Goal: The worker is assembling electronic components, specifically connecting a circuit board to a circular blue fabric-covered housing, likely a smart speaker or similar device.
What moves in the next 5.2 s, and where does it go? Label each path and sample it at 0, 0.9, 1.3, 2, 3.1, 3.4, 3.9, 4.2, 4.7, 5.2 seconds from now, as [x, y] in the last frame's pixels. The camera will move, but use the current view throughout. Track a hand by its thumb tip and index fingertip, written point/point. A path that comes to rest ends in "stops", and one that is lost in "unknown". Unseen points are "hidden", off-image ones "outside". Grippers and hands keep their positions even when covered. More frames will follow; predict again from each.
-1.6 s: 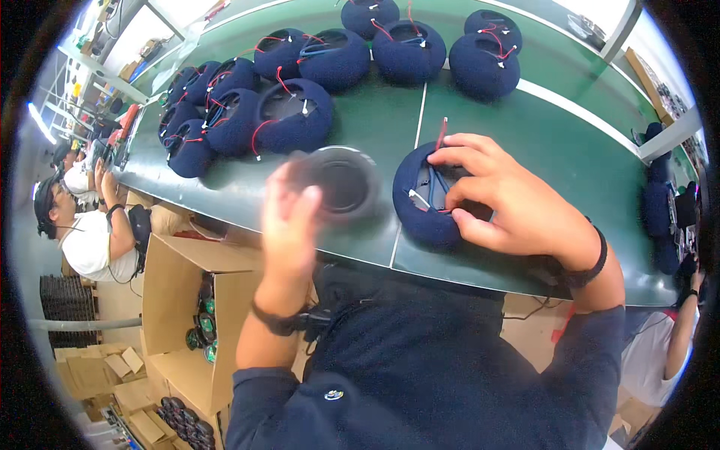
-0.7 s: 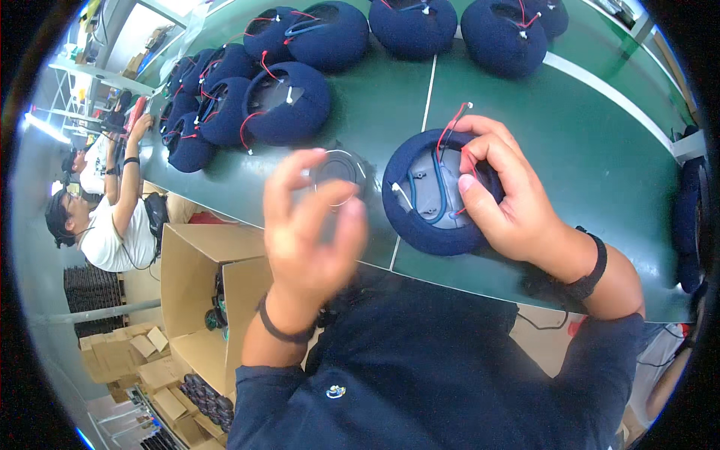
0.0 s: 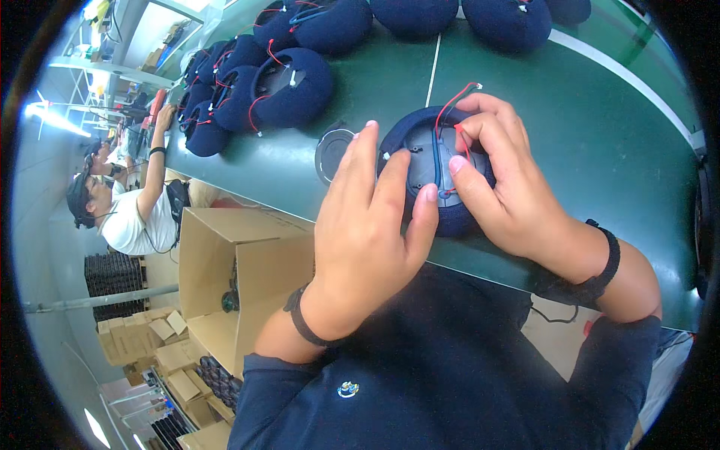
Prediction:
blue fabric-covered speaker housing: [436, 171] [430, 180] [430, 177] [434, 182] [420, 186] [432, 178] stops
blue fabric-covered speaker housing: [570, 10] [570, 10] [570, 10] [570, 10] [570, 10] [633, 30] [625, 36] [589, 48] stops
left hand: [418, 188]/[407, 154] [399, 162]/[389, 157] [412, 161]/[402, 142] [409, 150]/[408, 142] [406, 133]/[419, 105] [271, 171]/[272, 137] [256, 175]/[253, 165] [255, 174]/[247, 164] [261, 170]/[253, 159] [263, 172]/[257, 161]
right hand: [460, 166]/[464, 140] [443, 182]/[451, 145] [443, 182]/[450, 145] [444, 183]/[452, 150] [441, 171]/[455, 132] unknown

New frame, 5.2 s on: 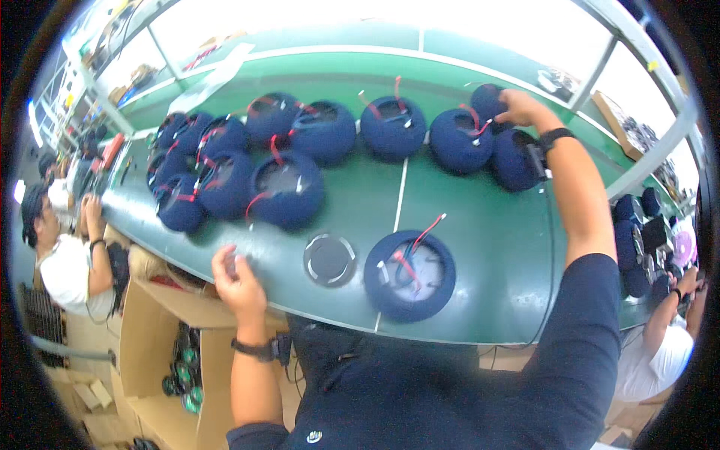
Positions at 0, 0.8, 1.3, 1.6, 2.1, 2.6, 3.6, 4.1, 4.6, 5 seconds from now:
round black cover with green circuit board: [330, 260] [330, 260] [325, 267] [333, 279] [342, 262] [330, 259] [403, 277] [412, 277] stops
blue fabric-covered speaker housing: [491, 105] [569, 196] [563, 200] stops
left hand: [237, 258]/[232, 247] [348, 284]/[317, 226] [336, 265]/[299, 234] [304, 301]/[318, 284] [336, 291]/[308, 255] [321, 277]/[283, 240] [389, 290]/[358, 236] [401, 290]/[375, 232] [393, 288]/[359, 235] [396, 289]/[364, 238]
right hand: [499, 122]/[502, 102] [572, 212]/[583, 191] [435, 280]/[442, 258] [425, 287]/[424, 271] [432, 280]/[424, 266] [429, 283]/[421, 271] [424, 304]/[422, 299] [426, 299]/[432, 290] stops

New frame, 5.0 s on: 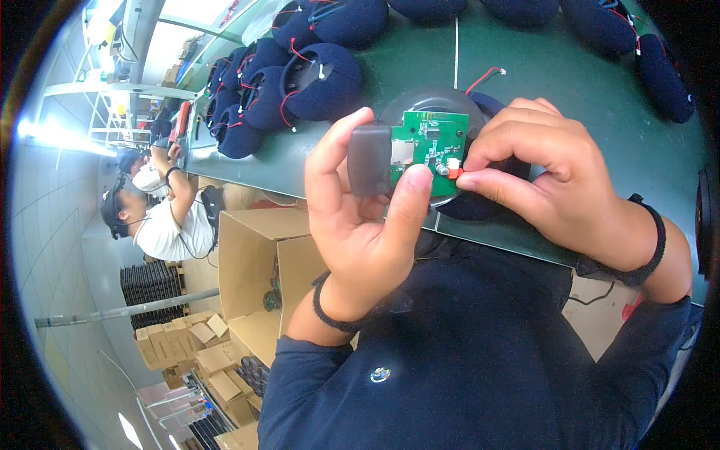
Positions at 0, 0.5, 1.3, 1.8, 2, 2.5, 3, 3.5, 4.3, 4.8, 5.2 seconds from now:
round black cover with green circuit board: [428, 147] [429, 149] [405, 145] [406, 153] [407, 150] [415, 140] [433, 142] [442, 140] [440, 145] [412, 141] [416, 137]
left hand: [421, 174]/[355, 108] [421, 177]/[360, 112] [403, 165]/[339, 117] [386, 173]/[336, 132] [393, 172]/[333, 131] [412, 165]/[348, 110] [426, 161]/[369, 100] [432, 169]/[371, 103] [432, 175]/[375, 115] [398, 152]/[357, 113] [401, 150]/[360, 111]
right hand: [475, 185]/[480, 171] [476, 183]/[478, 168] [516, 86]/[520, 104] [493, 51]/[468, 66] [496, 66]/[470, 64] [492, 157]/[489, 141] [488, 171]/[484, 158] [489, 166]/[491, 152] [484, 170]/[486, 160] [525, 33]/[501, 38] [544, 57]/[535, 52]

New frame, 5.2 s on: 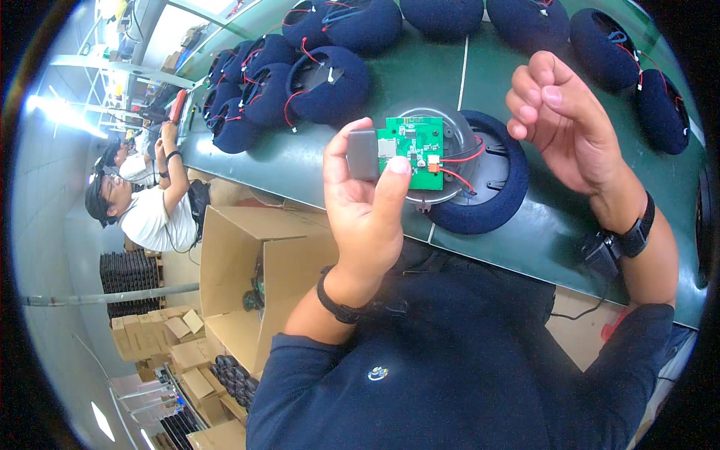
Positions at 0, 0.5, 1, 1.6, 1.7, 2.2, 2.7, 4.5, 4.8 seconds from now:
blue fabric-covered speaker housing: [481, 174] [481, 174] [481, 174] [461, 183] [464, 181] [476, 172] [472, 178] [593, 171] hidden
round black cover with green circuit board: [419, 153] [413, 147] [389, 189] [463, 176] [463, 171] [468, 154] [466, 165] [612, 144] hidden
thin black disc: hidden hidden hidden hidden hidden hidden hidden [454, 35] outside
left hand: [404, 165]/[366, 122] [385, 145]/[360, 112] [380, 217]/[340, 202] [431, 209]/[439, 199] [428, 211]/[437, 193] [447, 148]/[436, 114] [460, 163]/[453, 138] [401, 70]/[391, 61] outside
right hand: [550, 92]/[542, 86] [570, 129]/[561, 116] [512, 99]/[497, 108] [481, 240]/[455, 113] [480, 237]/[452, 121] [467, 203]/[478, 82] [464, 209]/[465, 97] [585, 218]/[628, 119] unknown

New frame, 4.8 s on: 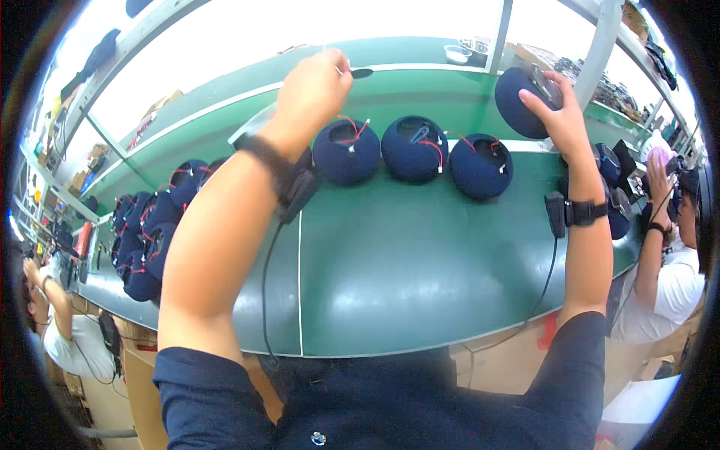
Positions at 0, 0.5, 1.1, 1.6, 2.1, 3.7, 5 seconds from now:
blue fabric-covered speaker housing: [524, 103] [493, 118] [497, 117] [487, 127] [487, 127] hidden hidden
round black cover with green circuit board: [546, 88] [498, 106] [507, 105] hidden hidden hidden hidden
blue fabric-covered speaker housing: [480, 166] [480, 166] [480, 166] [484, 169] [424, 249] [336, 249] [324, 275]
thin black disc: [359, 73] [342, 119] hidden hidden hidden hidden hidden
round black cover with green circuit board: hidden hidden hidden hidden hidden [148, 387] [268, 299]
left hand: [344, 80]/[340, 75] [330, 109]/[329, 107] [323, 110]/[314, 117] [149, 367]/[153, 371] [214, 398]/[202, 392] [137, 388]/[138, 384] [241, 291]/[239, 269]
right hand: [521, 99]/[541, 77] [484, 117]/[502, 98] [506, 118]/[508, 95] [508, 172]/[509, 135] [463, 261]/[467, 188] [358, 274]/[349, 193] [331, 269]/[323, 255]

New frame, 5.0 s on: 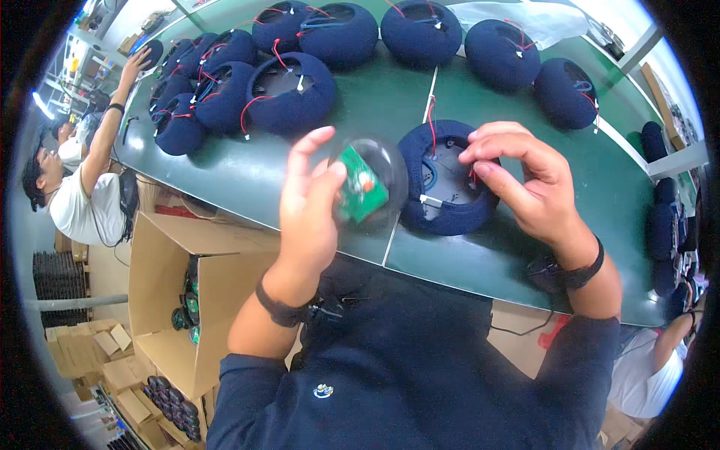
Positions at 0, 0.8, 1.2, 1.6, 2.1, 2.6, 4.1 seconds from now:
round black cover with green circuit board: [366, 183] [412, 176] [445, 176] [468, 171] [448, 164] [445, 164] [451, 178]
left hand: [334, 162]/[335, 133] [397, 183]/[379, 124] [432, 179]/[413, 115] [465, 191]/[452, 116] [437, 175]/[420, 112] [429, 186]/[390, 117] [434, 184]/[395, 120]
right hand: [478, 176]/[477, 155] [471, 189]/[475, 128] [476, 207]/[483, 138] [479, 204]/[482, 146] [477, 194]/[477, 184] [494, 205]/[488, 166] [488, 209]/[487, 201]

